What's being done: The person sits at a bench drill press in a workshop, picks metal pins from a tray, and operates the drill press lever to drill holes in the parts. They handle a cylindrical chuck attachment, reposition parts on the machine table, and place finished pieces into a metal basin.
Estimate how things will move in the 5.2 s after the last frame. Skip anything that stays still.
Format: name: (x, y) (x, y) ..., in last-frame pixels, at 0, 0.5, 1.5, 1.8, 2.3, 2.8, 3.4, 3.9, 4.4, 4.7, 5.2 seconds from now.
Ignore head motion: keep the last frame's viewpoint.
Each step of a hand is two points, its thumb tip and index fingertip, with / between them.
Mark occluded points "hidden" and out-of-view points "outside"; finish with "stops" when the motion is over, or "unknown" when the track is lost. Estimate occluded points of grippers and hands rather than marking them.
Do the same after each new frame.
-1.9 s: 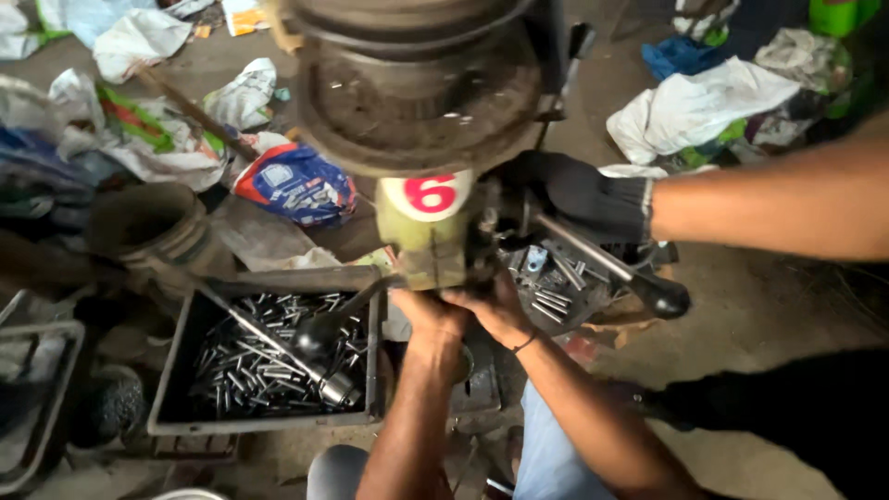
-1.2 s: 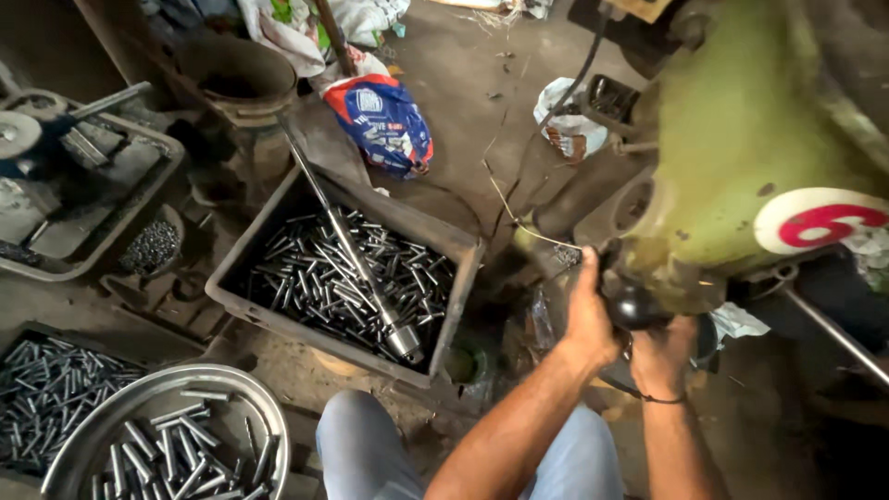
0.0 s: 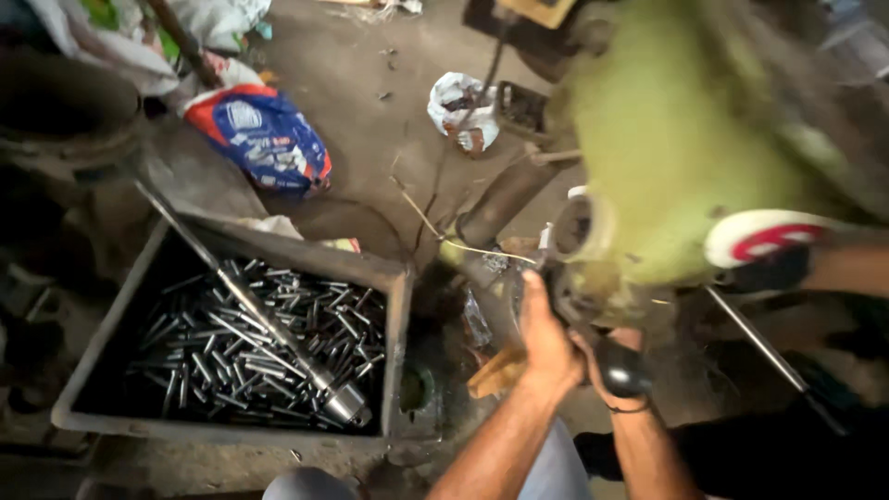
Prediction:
dark cylindrical quill sleeve: (576, 312) (560, 330) hidden hidden (572, 303) (582, 292) (588, 274) stops
short thick steel cylinder: hidden hidden hidden hidden hidden (689, 435) (480, 145) (516, 178) (488, 137) (494, 120) hidden
left hand: (525, 277)/(560, 259) (502, 266)/(552, 244) (505, 263)/(546, 246) (518, 256)/(559, 252) (533, 258)/(563, 248) (541, 256)/(564, 243) (545, 248)/(564, 234) (543, 242)/(568, 227) (542, 242)/(567, 223) (543, 242)/(564, 223) (539, 245)/(565, 230)
right hand: (578, 326)/(591, 291) (574, 354)/(597, 317) (553, 310)/(539, 290) (538, 294)/(524, 274) (552, 306)/(543, 285) (641, 425)/(650, 394) (499, 212)/(473, 166) (508, 208)/(484, 175) (502, 191)/(487, 157) (510, 193)/(491, 165) (517, 199)/(500, 176)

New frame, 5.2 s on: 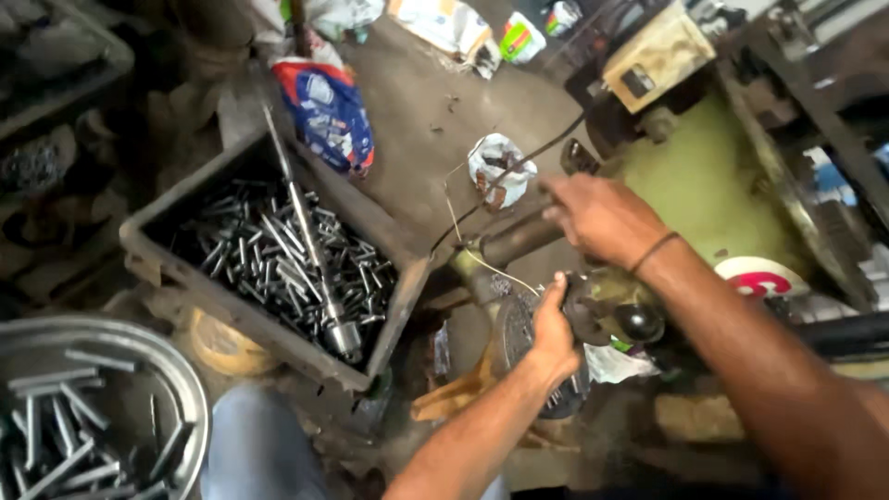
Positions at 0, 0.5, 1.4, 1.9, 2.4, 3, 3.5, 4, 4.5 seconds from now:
dark cylindrical quill sleeve: (589, 308) (586, 312) (540, 333) (519, 338) (490, 345) (453, 372) (413, 390) (407, 398) (395, 402)
short thick steel cylinder: hidden hidden (700, 333) (684, 433) (623, 453) (576, 431) (543, 381) (512, 372) hidden
left hand: (558, 271)/(581, 269) (556, 273)/(575, 273) (523, 292)/(535, 286) (494, 300)/(513, 288) (468, 311)/(491, 306) (424, 344)/(441, 331) (388, 368)/(411, 355) (378, 375)/(402, 363) (371, 377)/(393, 362)
right hand: (561, 224)/(553, 202) (554, 229)/(547, 204) (706, 336)/(745, 304) (695, 434)/(717, 414) (630, 456)/(646, 433) (578, 416)/(587, 403) (532, 380)/(546, 364) (498, 385)/(513, 356) (503, 384)/(509, 363)

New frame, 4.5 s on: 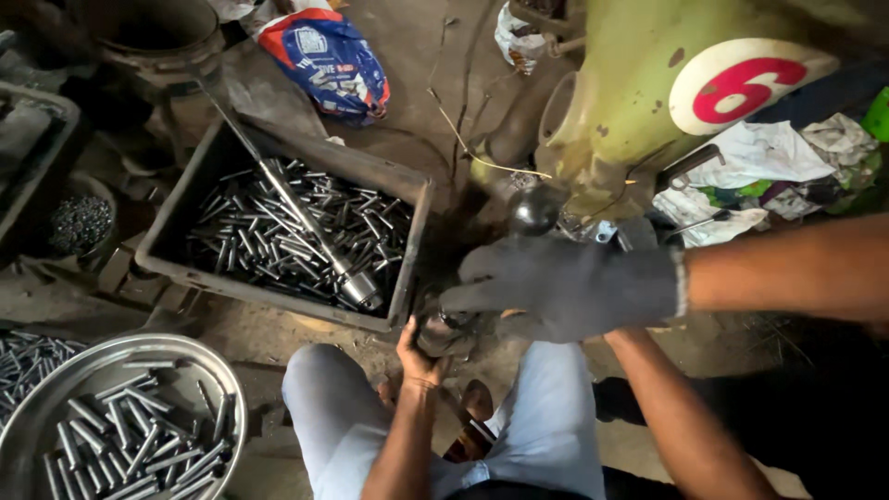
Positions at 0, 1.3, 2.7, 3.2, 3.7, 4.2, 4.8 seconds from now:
dark cylindrical quill sleeve: (442, 328) (453, 322) (467, 321) (462, 321) (456, 322) stops
small flat metal piece: hidden (529, 342) (494, 334) (501, 330) (635, 252) (627, 246) (625, 248)
left hand: (409, 311)/(432, 292) (414, 313)/(436, 295) (424, 312)/(452, 301) (423, 315)/(446, 303) (416, 316)/(438, 300) stops
right hand: (554, 284)/(555, 261) (516, 345)/(524, 317) (468, 335)/(475, 315) (485, 326)/(491, 317) (622, 249)/(629, 242) (611, 237)/(622, 231) (612, 239)/(621, 230)

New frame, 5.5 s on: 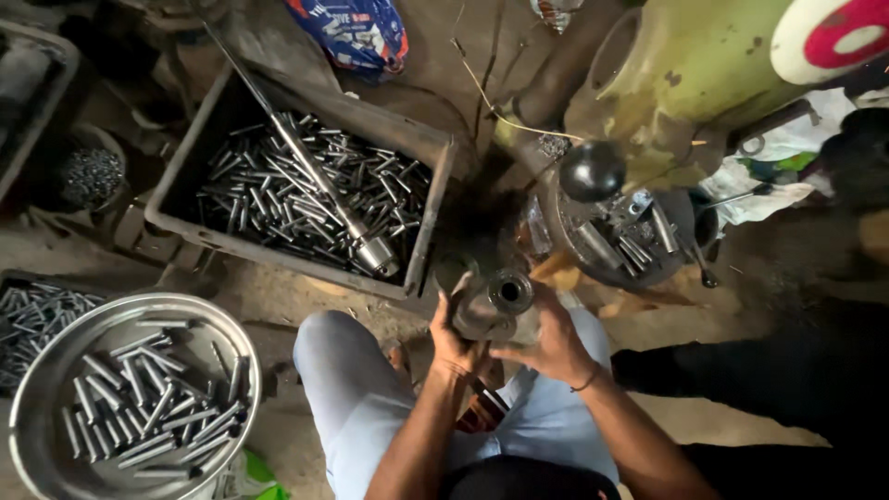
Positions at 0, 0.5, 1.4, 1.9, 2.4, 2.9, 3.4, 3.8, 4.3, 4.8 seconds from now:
long steel spindle with chuck: (308, 162) (308, 162) (306, 160) (300, 148) (278, 33) outside (501, 113) (695, 109) (782, 98) (788, 92)
dark cylindrical quill sleeve: (492, 304) (506, 306) (568, 315) (627, 339) (632, 337) (829, 346) outside outside outside hidden
left hand: (437, 289)/(472, 272) (427, 306)/(474, 280) (347, 185)/(312, 180) (318, 148)/(303, 157) (330, 98)/(330, 108) (391, 193)/(390, 187) (526, 315)/(521, 296) (629, 268)/(620, 247) (700, 236)/(691, 222) (683, 221)/(671, 210)
right hand: (493, 350)/(513, 284) (467, 368)/(481, 301) (503, 377)/(521, 310) (537, 383)/(565, 311) (542, 385)/(570, 310) (657, 431)/(700, 328) outside outside outside outside

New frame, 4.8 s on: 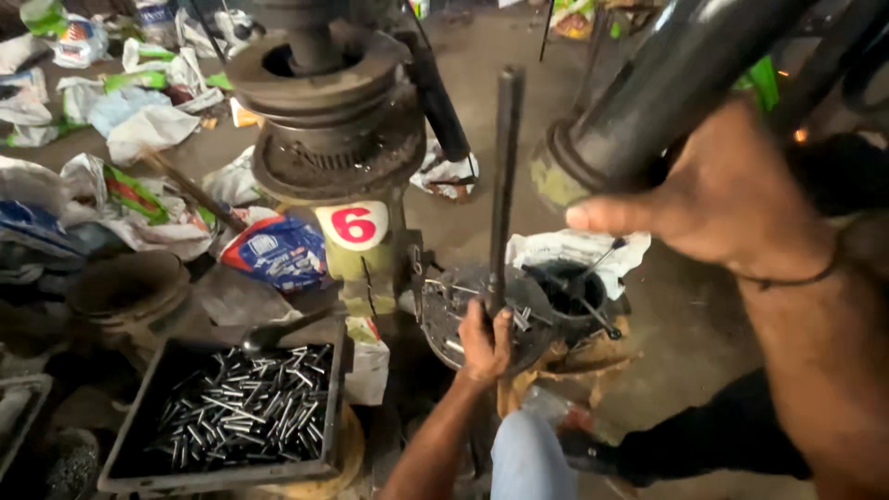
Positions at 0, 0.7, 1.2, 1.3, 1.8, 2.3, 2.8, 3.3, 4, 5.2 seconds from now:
long steel spindle with chuck: (501, 208) (529, 208) (533, 214) (535, 226) (511, 303) (618, 100) (627, 101) (592, 178) (590, 210) (593, 209)
dark cylindrical quill sleeve: (660, 90) (554, 63) (547, 100) (546, 105) (566, 165) (563, 210) (566, 212) (531, 281) (522, 309) (525, 305)
left hand: (504, 310)/(495, 306) (516, 306)/(504, 296) (520, 312)/(509, 305) (521, 311)/(512, 300) (531, 312)/(515, 309) (525, 325)/(512, 308) (518, 352)/(503, 344) (522, 358)/(510, 339) (520, 366)/(479, 328) (517, 360)/(502, 337)
right hand: (573, 225)/(591, 153) (574, 91)/(593, 46) unknown

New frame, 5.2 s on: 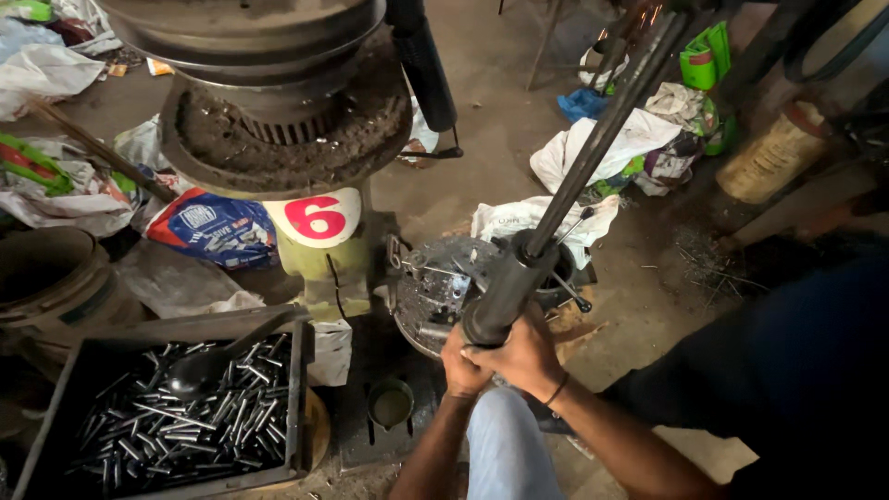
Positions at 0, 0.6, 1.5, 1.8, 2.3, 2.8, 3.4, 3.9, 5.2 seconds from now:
long steel spindle with chuck: (576, 181) (552, 172) (553, 173) (550, 178) (552, 177) (573, 186) (579, 187) (630, 212) (520, 315)
dark cylindrical quill sleeve: (508, 289) (501, 287) (502, 288) (503, 287) (502, 288) (509, 291) (513, 290) (537, 287) (595, 241)
left hand: (495, 342)/(479, 318) (493, 339)/(478, 312) (499, 334)/(491, 314) (499, 337)/(492, 316) (500, 335)/(489, 314) (500, 337)/(486, 312) (497, 337)/(482, 310) (503, 345)/(491, 316) (528, 324)/(512, 301)
right hand: (467, 351)/(488, 306) (465, 349)/(486, 303) (464, 348)/(483, 305) (465, 348)/(487, 305) (462, 351)/(486, 304) (469, 353)/(491, 310) (474, 356)/(497, 304) (510, 356)/(502, 310) (687, 223)/(659, 225)

